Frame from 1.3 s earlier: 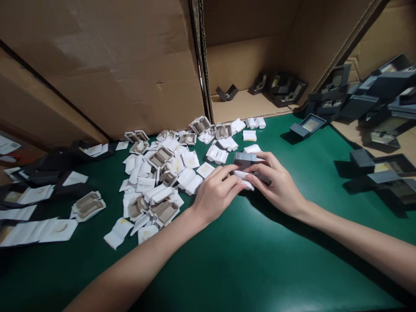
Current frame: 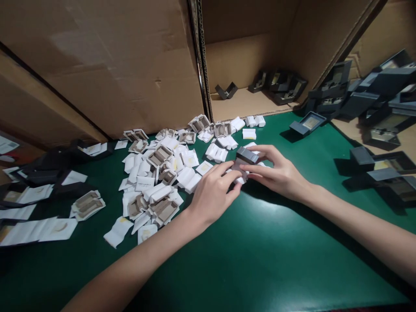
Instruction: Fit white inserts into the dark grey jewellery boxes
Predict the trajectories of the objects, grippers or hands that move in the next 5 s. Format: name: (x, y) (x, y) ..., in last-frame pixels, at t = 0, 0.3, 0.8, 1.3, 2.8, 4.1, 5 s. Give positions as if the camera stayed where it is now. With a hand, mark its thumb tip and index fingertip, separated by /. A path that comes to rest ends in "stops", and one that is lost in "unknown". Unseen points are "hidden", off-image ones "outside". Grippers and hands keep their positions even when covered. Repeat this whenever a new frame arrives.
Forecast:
white insert: (240, 177) (236, 175) (237, 174) (238, 174) (243, 169) (244, 169) (245, 173)
left hand: (239, 182)/(243, 177) (236, 178)/(241, 174) (238, 175)/(242, 172) (239, 174)/(242, 173) (242, 176)/(245, 173) (239, 178)/(244, 174) (243, 181)/(252, 164)
right hand: (253, 174)/(242, 169) (250, 174)/(243, 171) (248, 172)/(244, 172) (248, 173)/(246, 171) (249, 177)/(244, 169) (254, 166)/(252, 162) (247, 169)/(248, 167)

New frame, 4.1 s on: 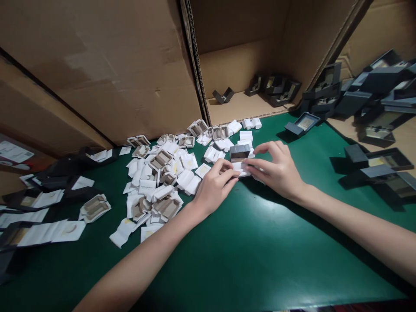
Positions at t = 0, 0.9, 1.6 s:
left hand: (236, 178)/(240, 175) (240, 181)/(247, 165) (235, 181)/(241, 157)
right hand: (250, 166)/(247, 163) (244, 170)/(244, 168) (245, 171)/(239, 166)

